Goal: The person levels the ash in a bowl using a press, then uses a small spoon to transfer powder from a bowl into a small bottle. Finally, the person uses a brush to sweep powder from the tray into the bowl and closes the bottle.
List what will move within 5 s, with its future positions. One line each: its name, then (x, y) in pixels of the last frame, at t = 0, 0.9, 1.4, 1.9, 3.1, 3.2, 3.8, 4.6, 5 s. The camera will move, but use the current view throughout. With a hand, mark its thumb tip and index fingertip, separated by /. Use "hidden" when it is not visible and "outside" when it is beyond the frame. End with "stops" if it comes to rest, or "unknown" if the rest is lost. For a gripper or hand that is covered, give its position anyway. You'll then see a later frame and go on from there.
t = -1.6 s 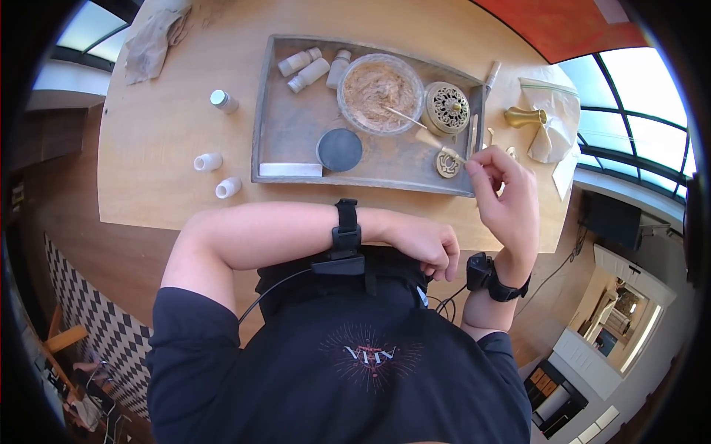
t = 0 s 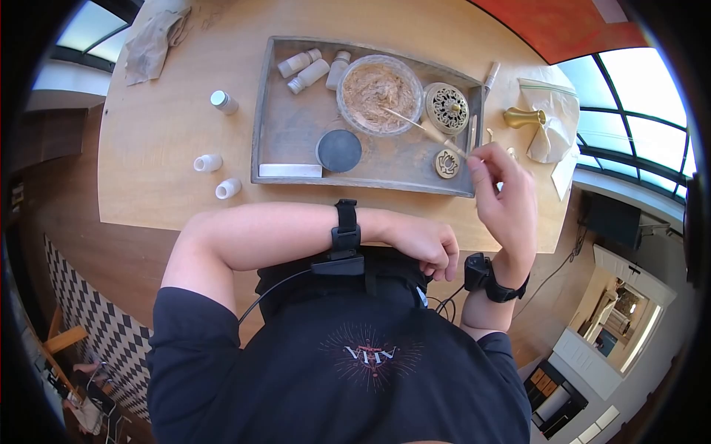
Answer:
small brass-handled brush: (447, 142) (422, 151) (507, 171) (504, 153) (508, 177) stops
thin brass spoon: (403, 118) (403, 118) (403, 118) (403, 118) (409, 111) (417, 106) (413, 110) (422, 109) (422, 109)
small white powder bottle: (226, 103) (226, 103) (226, 103) (226, 103) (226, 103) (226, 103) (226, 103) (200, 137) (291, 220)
small silver bottle cap: (218, 98) (218, 98) (218, 98) (218, 98) (218, 98) (218, 98) (218, 98) (191, 138) (308, 230)
left hand: (439, 268)/(445, 280) (436, 267)/(446, 280) (434, 268)/(447, 280) (437, 288)/(447, 291) (140, 201)/(168, 176) (142, 197)/(170, 172) (188, 126)/(189, 112) (226, 149)/(211, 124) (293, 237)/(292, 207)
right hand: (471, 160)/(473, 161) (474, 166)/(475, 167) (518, 200)/(517, 203) (503, 182)/(505, 180) (430, 132)/(438, 132) (433, 132)/(440, 132) (432, 111)/(443, 114) (421, 170)/(431, 159) (299, 243)/(334, 224)

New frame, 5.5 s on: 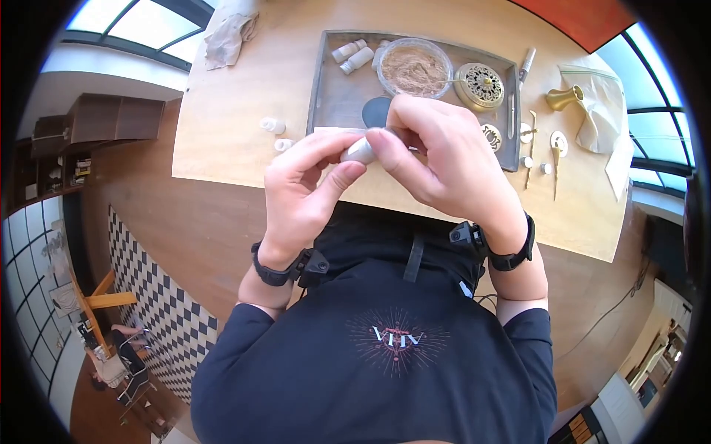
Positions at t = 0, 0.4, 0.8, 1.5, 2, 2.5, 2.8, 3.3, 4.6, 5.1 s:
thin brass spoon: (450, 81) (450, 81) (450, 81) (450, 81) (442, 82) (445, 86) (447, 79) (461, 79) (481, 69) (471, 68)
small white powder bottle: (359, 152) (372, 160) (400, 178) (431, 166) (365, 113) (354, 113) (351, 111) (366, 70) (301, 148) (302, 136)
small silver bottle cap: (378, 142) (392, 149) (431, 170) (543, 183) hidden hidden hidden hidden hidden hidden
small uncapped white bottle: (284, 145) (284, 145) (284, 145) (284, 145) hidden hidden hidden hidden (285, 118) (286, 109)
small uncapped white bottle: (272, 127) (272, 127) (272, 127) (272, 127) (272, 127) (272, 127) (272, 127) hidden (268, 122) (268, 107)
left hand: (360, 163)/(362, 138) (363, 168)/(372, 151) (389, 179)/(409, 177) (414, 163)/(423, 163) (354, 121)/(357, 108) (345, 124)/(349, 109) (341, 123)/(344, 107) (359, 81)/(354, 65) (292, 155)/(299, 142) (292, 142)/(300, 128)
right hand: (373, 146)/(403, 141) (408, 156)/(416, 137) (443, 182)/(448, 166) (544, 177)/(556, 172) (455, 78)/(468, 87) (467, 95)/(475, 98) (470, 91)/(478, 93) (477, 90)/(484, 93) (497, 93)/(496, 96) (486, 90)/(486, 92)

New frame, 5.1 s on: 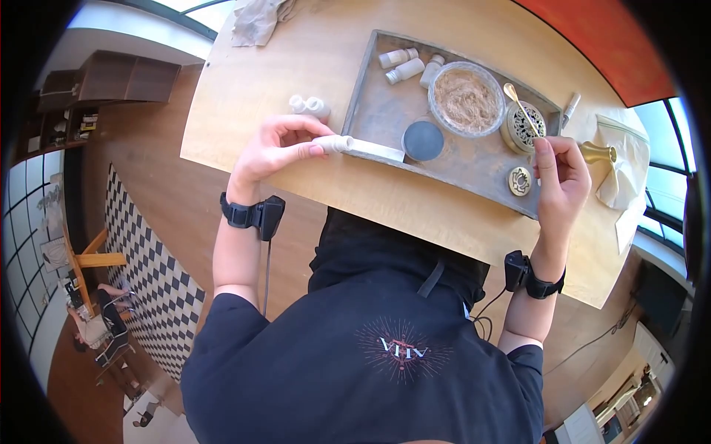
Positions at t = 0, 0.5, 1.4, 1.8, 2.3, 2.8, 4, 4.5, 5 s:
thin brass spoon: (523, 111) (516, 106) (523, 96) (522, 102) (522, 90) (514, 91) (516, 98) stops
small white powder bottle: (332, 144) (337, 132) (471, 64) (481, 70) (491, 70) (485, 57) (489, 71) (495, 75) (488, 67)
left hand: (321, 150)/(331, 135) (326, 138)/(335, 125) (456, 70)/(464, 51) (461, 75)/(471, 55) (480, 57)/(474, 48) (476, 52)/(470, 38) (477, 57)/(472, 46) (484, 62)/(480, 49) (477, 53)/(472, 41)
right hand: (536, 143)/(534, 143) (530, 135)/(528, 140) (537, 122)/(536, 130) (529, 118)/(527, 128) (534, 101)/(531, 109) (520, 116)/(526, 118) (518, 117)/(525, 117) (510, 119)/(516, 117) (516, 118)/(515, 120)

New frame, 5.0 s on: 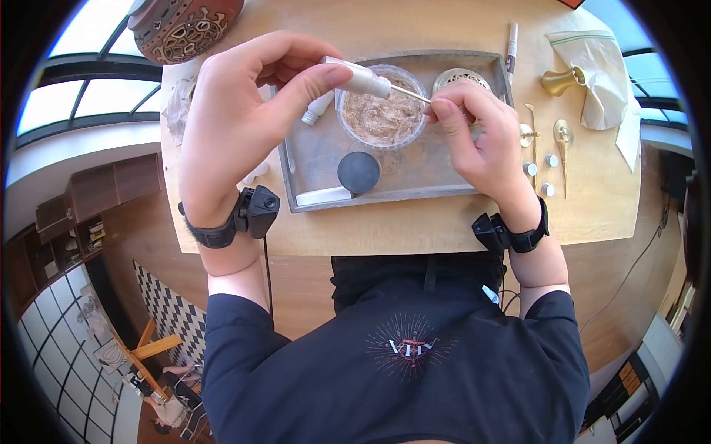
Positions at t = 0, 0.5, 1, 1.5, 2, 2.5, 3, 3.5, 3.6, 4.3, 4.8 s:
small white powder bottle: (361, 80) (360, 80) (371, 82) (363, 81) (349, 74) (369, 83) (380, 82) (357, 75) (352, 71) (358, 79) (370, 87)
left hand: (336, 76)/(333, 60) (334, 77)/(330, 62) (348, 78)/(343, 64) (338, 76)/(336, 62) (324, 70)/(320, 58) (344, 75)/(341, 64) (354, 72)/(352, 62) (327, 73)/(330, 57) (322, 71)/(325, 54) (332, 74)/(331, 59) (346, 75)/(343, 69)

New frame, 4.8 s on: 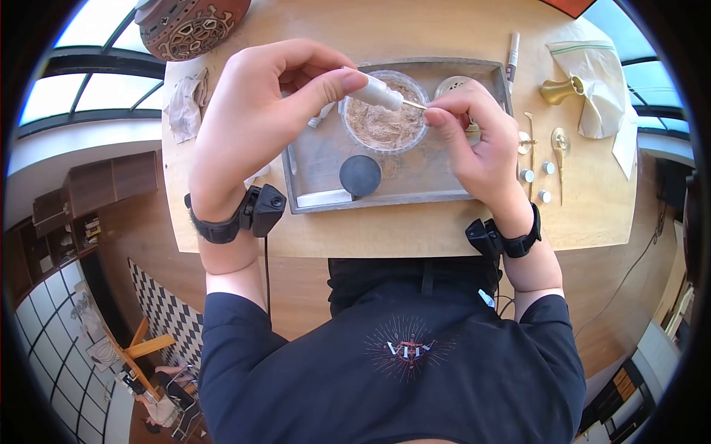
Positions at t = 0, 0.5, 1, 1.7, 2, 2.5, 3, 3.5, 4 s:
small white powder bottle: (375, 92) (374, 88) (371, 89) (372, 88) (371, 88) (363, 83) (358, 79) (354, 78) (364, 87)
left hand: (353, 80)/(349, 73) (349, 78)/(346, 71) (346, 78)/(343, 72) (349, 79)/(345, 73) (347, 77)/(343, 71) (338, 72)/(336, 67) (333, 68)/(333, 63) (332, 68)/(330, 63) (340, 74)/(337, 71)

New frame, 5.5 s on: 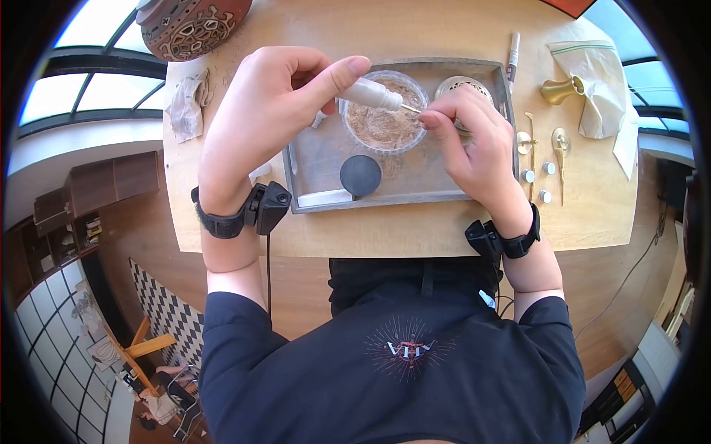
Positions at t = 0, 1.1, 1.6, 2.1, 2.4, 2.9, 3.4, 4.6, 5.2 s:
thin brass spoon: (411, 109) (414, 104) (409, 94) (409, 93) (409, 91) (407, 101) stops
small white powder bottle: (371, 94) (374, 93) (362, 79) (357, 76) (357, 75) (356, 89) stops
left hand: (367, 69)/(343, 90) (366, 70)/(343, 91) (340, 72)/(334, 70) (340, 85)/(336, 63) (338, 81)/(336, 61) (351, 66)/(320, 92) (356, 71)/(326, 90) (355, 70)/(324, 91) (343, 96)/(339, 72)
right hand: (421, 115)/(433, 114) (425, 108)/(436, 110) (430, 106)/(441, 108) (431, 105)/(441, 104) (432, 105)/(440, 104) (427, 110)/(434, 108) stops

